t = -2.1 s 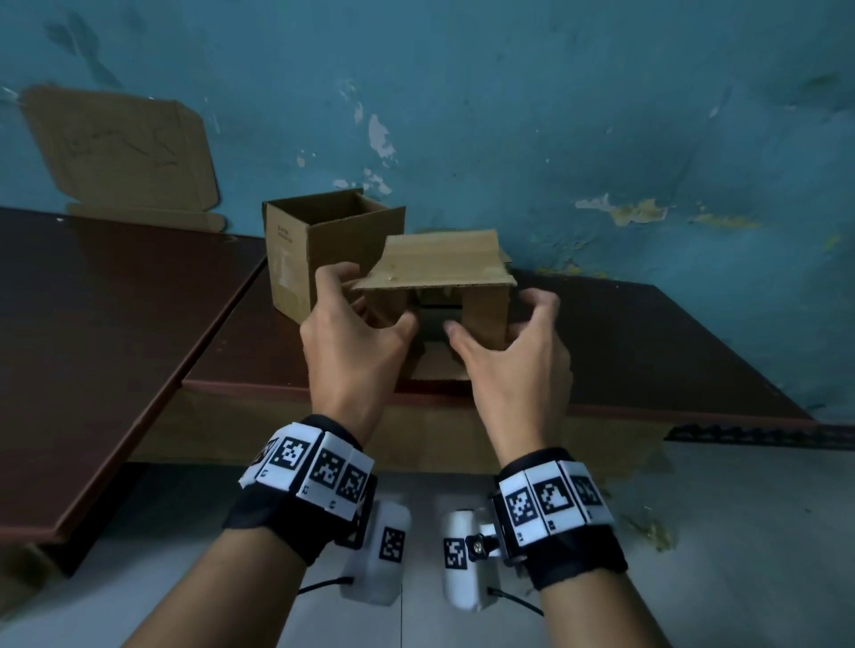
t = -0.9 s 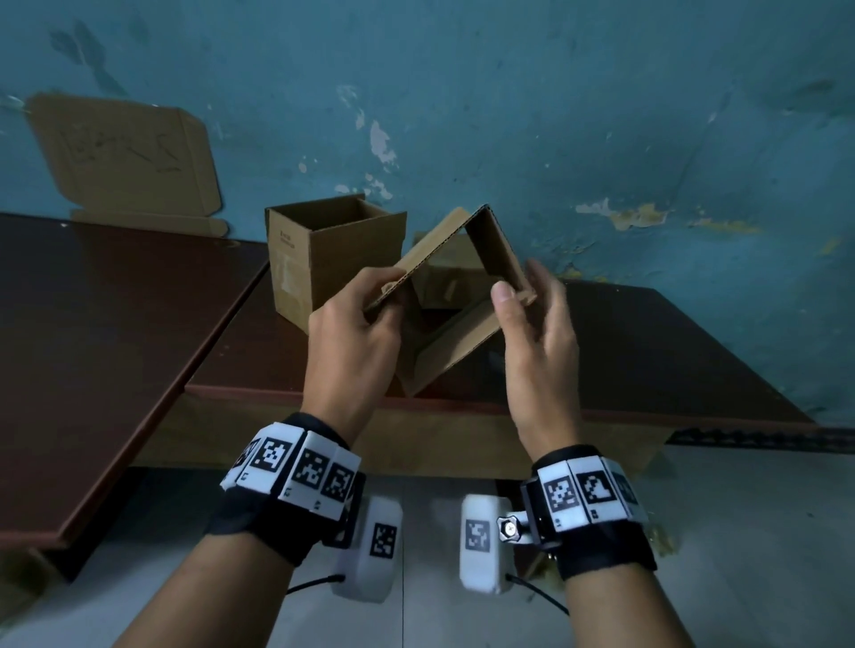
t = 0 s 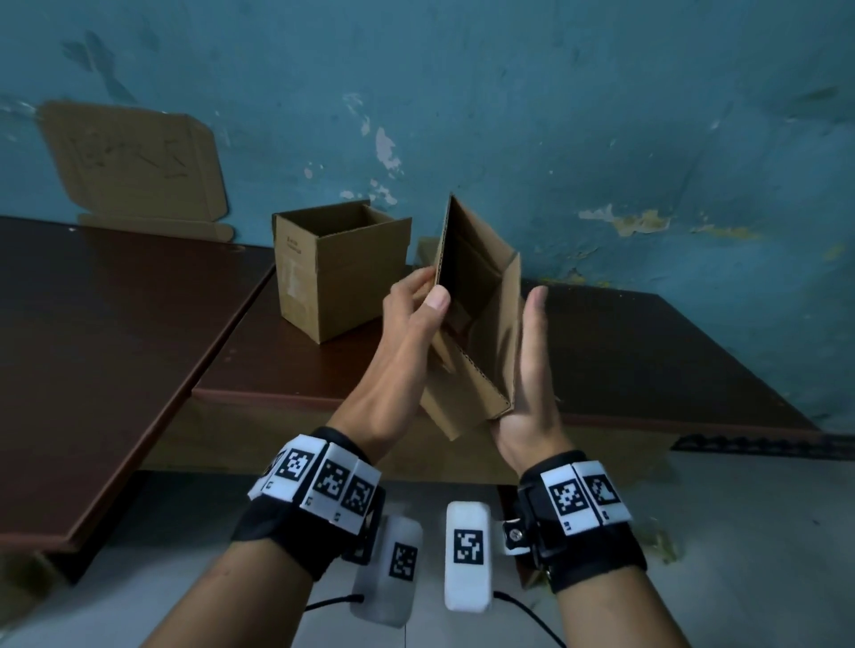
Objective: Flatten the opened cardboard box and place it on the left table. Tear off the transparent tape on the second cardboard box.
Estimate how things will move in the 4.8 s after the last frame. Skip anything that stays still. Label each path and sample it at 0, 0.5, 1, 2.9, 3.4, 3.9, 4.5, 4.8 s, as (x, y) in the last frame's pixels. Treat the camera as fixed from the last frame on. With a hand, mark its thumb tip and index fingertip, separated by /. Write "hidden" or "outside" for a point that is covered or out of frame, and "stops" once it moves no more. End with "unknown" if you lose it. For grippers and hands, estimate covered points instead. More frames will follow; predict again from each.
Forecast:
small brown cardboard box: (473, 318) (432, 303) (361, 286) hidden hidden (134, 251) (121, 256) (121, 256)
left hand: (444, 285)/(441, 267) (474, 308)/(436, 252) (307, 271)/(315, 249) unknown
right hand: (520, 300)/(487, 282) (442, 307)/(425, 281) (389, 321)/(411, 268) unknown

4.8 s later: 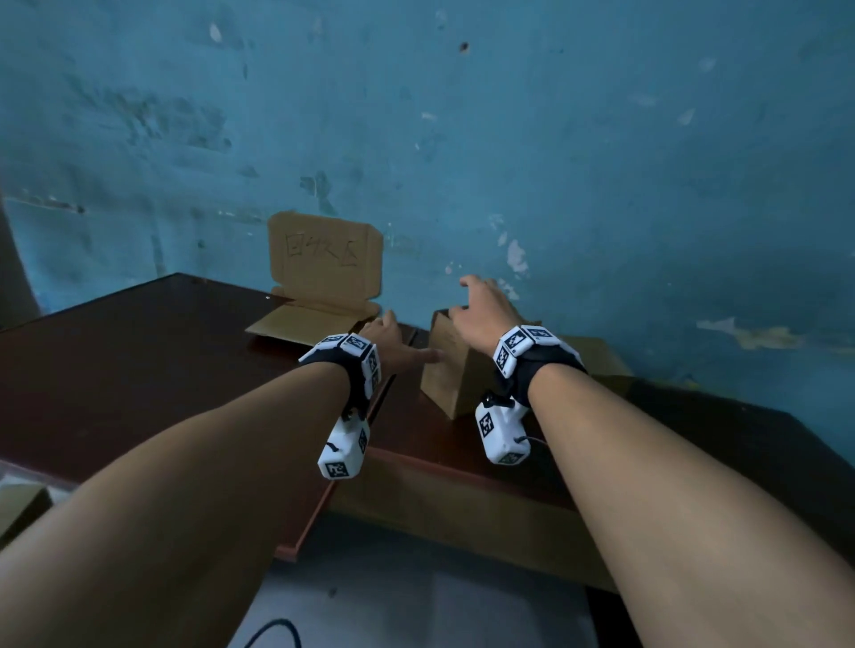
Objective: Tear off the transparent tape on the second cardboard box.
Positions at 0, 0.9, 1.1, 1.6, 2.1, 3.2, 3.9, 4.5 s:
taped cardboard box with printed text: (461, 363) (518, 357) (547, 356) (613, 439) (593, 442) (671, 515) (658, 506) (677, 520)
strip of transparent tape: hidden hidden hidden hidden (528, 434) (560, 428) (564, 431) (574, 441)
left hand: (441, 351)/(383, 310) (493, 361)/(434, 364) (504, 349)/(448, 369) (527, 393)/(492, 410) (594, 458)/(501, 391) (542, 414)/(539, 403) (535, 414)/(531, 411) (553, 424)/(553, 426)
right hand: (455, 304)/(464, 278) (527, 359)/(562, 341) (552, 358)/(576, 341) (631, 430)/(627, 421) (598, 443)/(613, 420) (592, 421)/(607, 393) (599, 423)/(616, 395) (603, 428)/(598, 402)

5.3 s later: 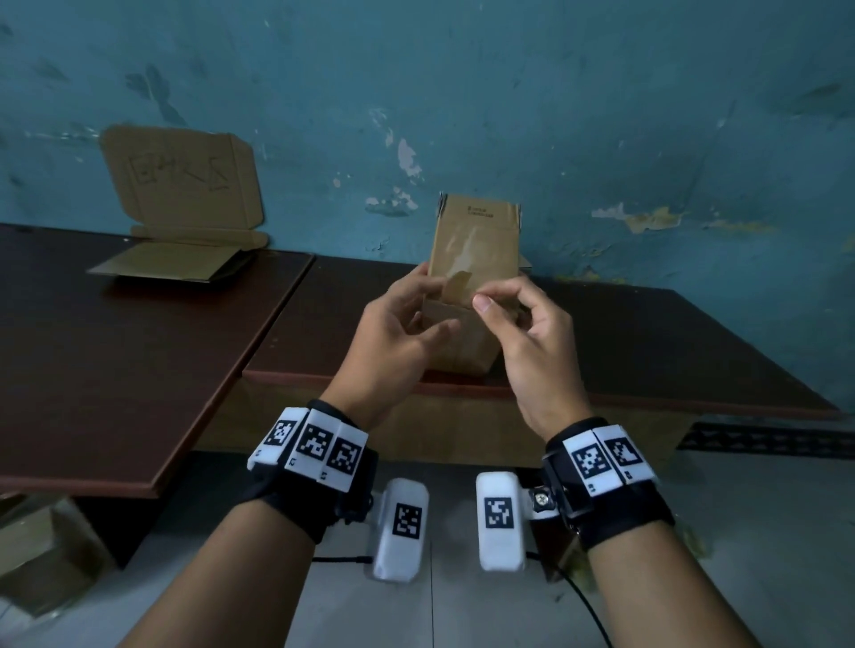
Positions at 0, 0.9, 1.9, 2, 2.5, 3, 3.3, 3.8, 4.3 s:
taped cardboard box with printed text: (472, 281) (465, 285) (459, 275) (458, 272) (453, 271) (448, 270) (457, 261) (450, 258) (459, 252)
strip of transparent tape: (458, 297) (457, 296) (452, 315) (451, 314) (450, 334) (448, 337) (453, 330) (442, 330) (435, 332)
left hand: (455, 324)/(452, 289) (436, 316)/(440, 326) (460, 321)/(412, 261) (464, 318)/(422, 262) (461, 332)/(417, 265) (454, 329)/(402, 314) (463, 328)/(439, 339) (432, 320)/(436, 327) (444, 327)/(437, 327)
right hand: (479, 297)/(475, 299) (476, 310)/(483, 268) (483, 310)/(503, 282) (468, 308)/(501, 290) (474, 325)/(494, 306) (474, 325)/(493, 317) (477, 323)/(497, 316) (481, 320)/(486, 320) (462, 319)/(484, 300)

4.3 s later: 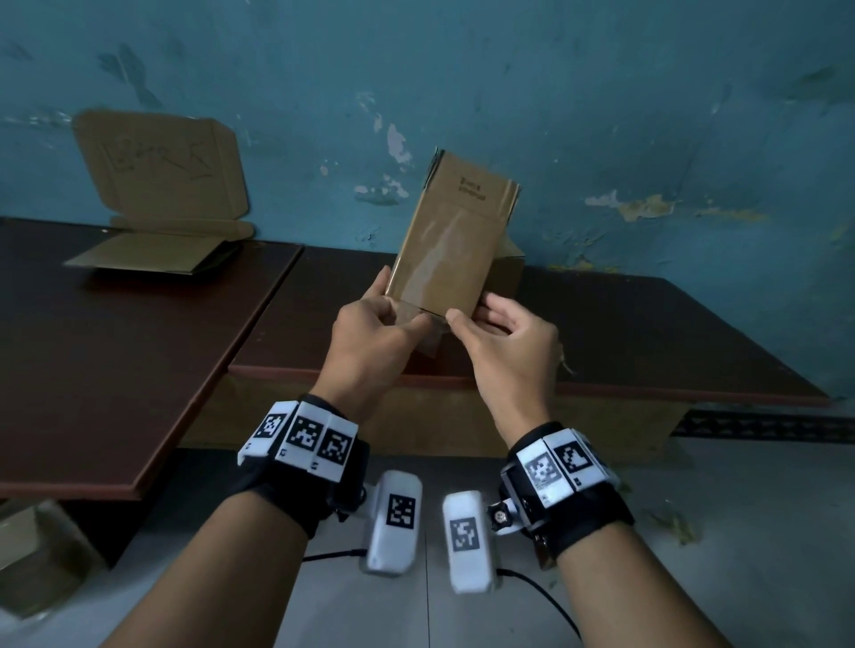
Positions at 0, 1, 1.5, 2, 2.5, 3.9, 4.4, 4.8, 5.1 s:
taped cardboard box with printed text: (452, 240) (465, 253) (468, 242) (469, 249) (477, 253) (444, 251) (429, 259) (436, 262) (439, 262)
strip of transparent tape: (427, 323) (441, 331) (444, 329) (445, 327) (452, 331) (439, 333) (445, 334) (445, 339) (443, 342)
left hand: (436, 318)/(430, 318) (451, 335)/(420, 355) (446, 327)/(417, 347) (438, 335)/(423, 352) (442, 340)/(429, 356) (435, 309)/(391, 316) (442, 295)/(396, 311) (439, 320)/(394, 318) (431, 318)/(390, 315)
right hand: (455, 310)/(478, 290) (460, 336)/(464, 322) (470, 326)/(476, 315) (448, 333)/(468, 319) (455, 334)/(479, 322) (463, 296)/(477, 288) (487, 301)/(480, 290) (472, 307)/(478, 302) (485, 312)/(468, 314)

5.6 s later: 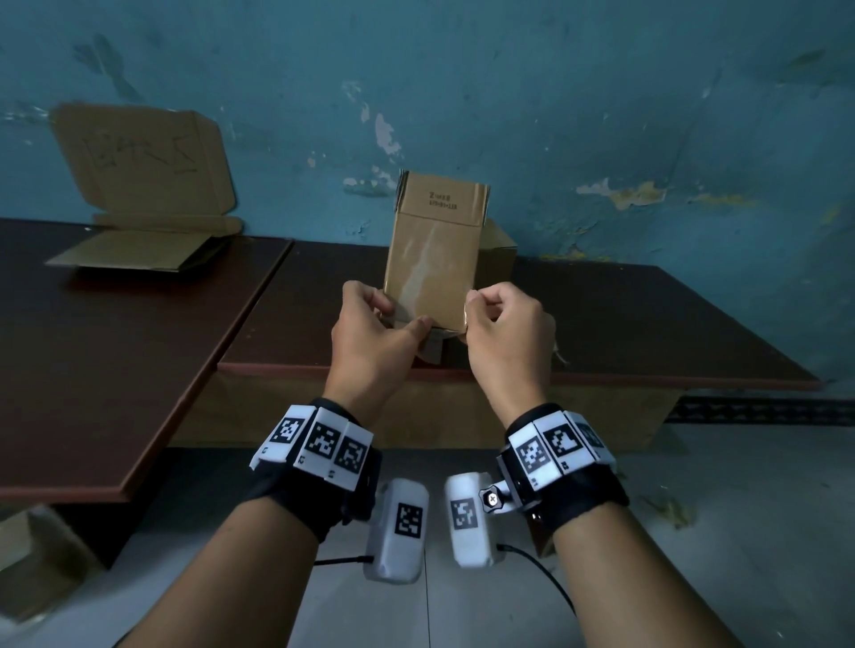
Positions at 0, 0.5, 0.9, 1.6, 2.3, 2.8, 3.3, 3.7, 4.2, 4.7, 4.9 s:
taped cardboard box with printed text: (436, 254) (433, 250) (434, 249) (431, 246) (436, 245) (435, 243) (433, 240) (444, 234) (425, 238) stops
strip of transparent tape: (434, 338) (433, 331) (432, 331) (429, 308) (431, 307) (429, 303) (424, 300) (425, 309) (411, 297) (415, 284) (412, 278)
left hand: (425, 314)/(384, 304) (418, 308)/(380, 296) (414, 310)/(377, 298) (432, 283)/(378, 276) (445, 301)/(382, 278) (433, 296)/(381, 275) (424, 284)/(377, 272) (407, 296)/(380, 266) (396, 289)/(369, 265) (419, 269)/(389, 255) (419, 262)/(388, 250)
right hand: (474, 291)/(467, 304) (483, 303)/(470, 295) (475, 298)/(469, 295) (459, 282)/(458, 291) (466, 291)/(472, 296) (471, 274)/(468, 283) (461, 288)/(456, 296) (455, 297)/(465, 326) (439, 288)/(452, 274) (458, 282)/(462, 278) (458, 281)/(460, 281)

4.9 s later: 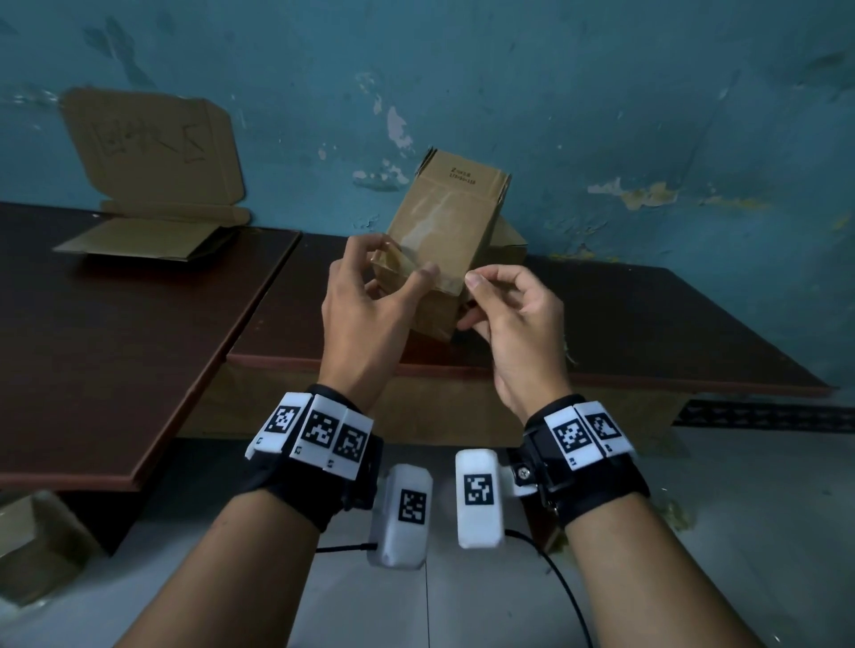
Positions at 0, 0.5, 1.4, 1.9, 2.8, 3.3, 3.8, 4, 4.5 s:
taped cardboard box with printed text: (442, 238) (425, 258) (427, 259) (435, 259) (423, 259) (434, 259) (450, 231) (453, 223) (457, 228)
strip of transparent tape: (427, 274) (419, 258) (422, 258) (427, 263) (410, 259) (430, 259) (449, 276) (455, 286) (450, 295)
left hand: (436, 258)/(404, 244) (423, 239)/(396, 220) (433, 250)/(405, 223) (446, 250)/(415, 231) (434, 248)/(404, 220) (414, 264)/(415, 222) (458, 276)/(438, 269) (440, 253)/(436, 287) (413, 291)/(404, 270)
right hand: (472, 278)/(475, 279) (450, 285)/(460, 274) (463, 281)/(466, 270) (488, 290)/(473, 270) (466, 275)/(462, 260) (480, 271)/(482, 269) (486, 271)/(489, 279) (478, 275)/(500, 277) (482, 264)/(505, 258)

